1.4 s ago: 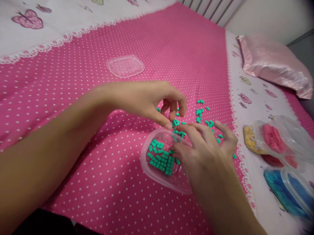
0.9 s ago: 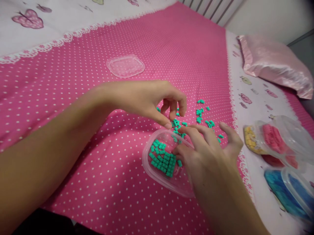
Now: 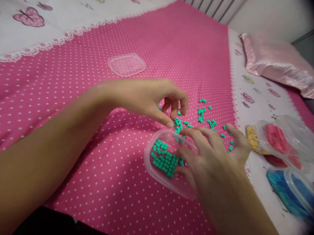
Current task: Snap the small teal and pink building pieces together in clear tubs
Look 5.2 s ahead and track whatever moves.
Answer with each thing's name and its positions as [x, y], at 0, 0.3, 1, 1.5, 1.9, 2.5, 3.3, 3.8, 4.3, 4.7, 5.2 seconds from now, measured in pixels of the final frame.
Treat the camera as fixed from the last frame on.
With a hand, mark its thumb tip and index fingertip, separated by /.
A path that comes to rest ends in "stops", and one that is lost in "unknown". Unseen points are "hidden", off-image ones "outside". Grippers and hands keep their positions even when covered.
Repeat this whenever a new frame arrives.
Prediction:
block of joined teal bricks: [168, 164] [168, 163] [167, 164] [166, 158] stops
small teal brick: hidden hidden hidden hidden hidden hidden [203, 145] [189, 152] [178, 157] hidden hidden
left hand: [174, 128]/[181, 120] [174, 127]/[180, 120] [169, 118]/[177, 110] [168, 117]/[176, 107] [151, 101]/[157, 99] [157, 110]/[160, 110] [177, 120]/[175, 120] [154, 113]/[157, 115] [151, 115]/[157, 120] [151, 116]/[153, 121] [151, 117]/[153, 122]
right hand: [188, 148]/[179, 151] [188, 147]/[181, 152] [187, 148]/[179, 152] [187, 147]/[180, 153] [188, 146]/[183, 151] [205, 132]/[203, 140] [214, 144]/[199, 149] unknown

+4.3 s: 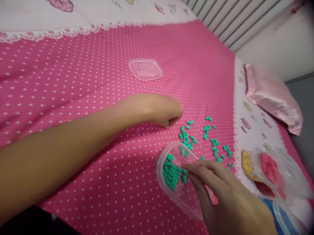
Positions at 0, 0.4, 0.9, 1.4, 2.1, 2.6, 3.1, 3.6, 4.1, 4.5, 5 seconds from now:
clear plastic tub of teal bricks: [183, 180] [181, 175] [181, 172] [183, 172] [184, 172] [184, 171] [184, 167] stops
small teal brick: [184, 170] hidden hidden hidden hidden hidden [198, 162] [191, 158] [184, 154] [178, 155] [179, 155]
left hand: [162, 122]/[166, 129] [161, 123]/[164, 129] [161, 124]/[164, 130] [162, 126]/[166, 132] [163, 126]/[165, 132] [163, 126]/[167, 131] [166, 125]/[168, 129] [201, 141]/[200, 142] [169, 112]/[171, 110] [160, 118]/[165, 118] [159, 119]/[163, 119]
right hand: [199, 179]/[182, 169] [193, 170]/[183, 164] [192, 167]/[179, 159] [191, 169]/[181, 163] [192, 165]/[182, 161] [196, 168]/[183, 162] [207, 162]/[199, 159] [207, 143]/[203, 142] [194, 153]/[189, 153] [186, 153]/[184, 155] [187, 153]/[183, 155]

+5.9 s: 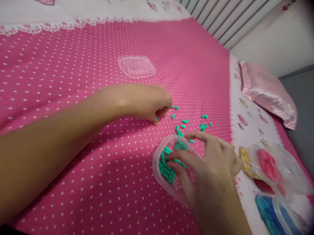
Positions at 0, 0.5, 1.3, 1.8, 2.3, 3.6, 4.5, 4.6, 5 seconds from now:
left hand: [152, 119]/[154, 120] [151, 119]/[154, 119] [153, 119]/[155, 119] [154, 118]/[155, 119] [154, 119]/[155, 119] [160, 118]/[156, 116] stops
right hand: [179, 153]/[171, 158] [176, 151]/[162, 153] [177, 154]/[161, 149] [179, 151]/[164, 148] [171, 154]/[164, 157] [164, 152]/[162, 158] [172, 149]/[170, 158] stops

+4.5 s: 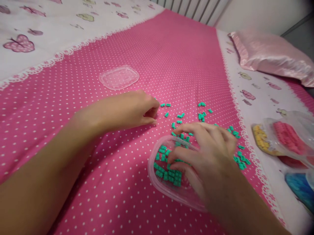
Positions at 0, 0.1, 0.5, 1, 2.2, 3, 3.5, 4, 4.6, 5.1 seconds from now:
clear plastic tub of teal bricks: [181, 174] [181, 174] [181, 174] [181, 174] [181, 174] [181, 174] [181, 174] [182, 178] [183, 179] [186, 183]
block of joined teal bricks: [174, 176] [174, 176] [174, 176] [174, 176] [174, 176] [174, 176] [174, 176] [176, 171] [178, 173] [179, 173]
left hand: [154, 122]/[149, 120] [153, 121]/[148, 120] [153, 121]/[148, 120] [166, 114]/[159, 115] [168, 169]/[159, 172] [174, 174]/[167, 176] [170, 175]/[171, 178] [172, 174]/[167, 175] [178, 180]/[170, 180] [174, 178]/[173, 179]
right hand: [171, 150]/[171, 160] [170, 150]/[172, 161] [171, 149]/[173, 161] [171, 146]/[172, 161] [169, 145]/[167, 155] [164, 147]/[164, 152] [181, 148]/[175, 151] [178, 156]/[175, 148] [178, 159]/[172, 150] [186, 170]/[181, 157]

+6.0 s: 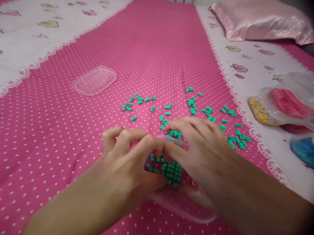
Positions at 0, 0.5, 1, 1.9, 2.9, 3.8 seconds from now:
left hand: [163, 175]/[156, 181] [159, 170]/[165, 175] [164, 176]/[165, 179] [162, 175]/[163, 179] [167, 174]/[165, 179] [154, 161]/[162, 175]
right hand: [169, 156]/[163, 149] [162, 168]/[168, 176] [162, 173]/[169, 179] [191, 151]/[181, 149] [188, 161]/[186, 162] [172, 152]/[168, 153]

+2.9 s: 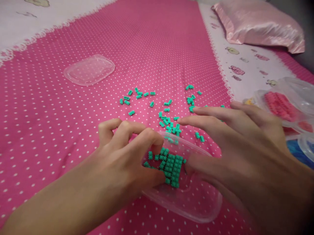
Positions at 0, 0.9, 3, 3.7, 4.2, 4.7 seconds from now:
clear plastic tub of teal bricks: [181, 178] [178, 178] [178, 167] stops
left hand: [165, 169]/[162, 175] [151, 157]/[159, 171] [175, 196]/[181, 148] [174, 197]/[170, 158] [172, 193]/[171, 158] [169, 198]/[168, 159]
right hand: [186, 157]/[183, 158] [170, 148]/[165, 149] [190, 142]/[184, 144] [183, 137]/[178, 140] [181, 136]/[177, 140] [181, 137]/[174, 144]

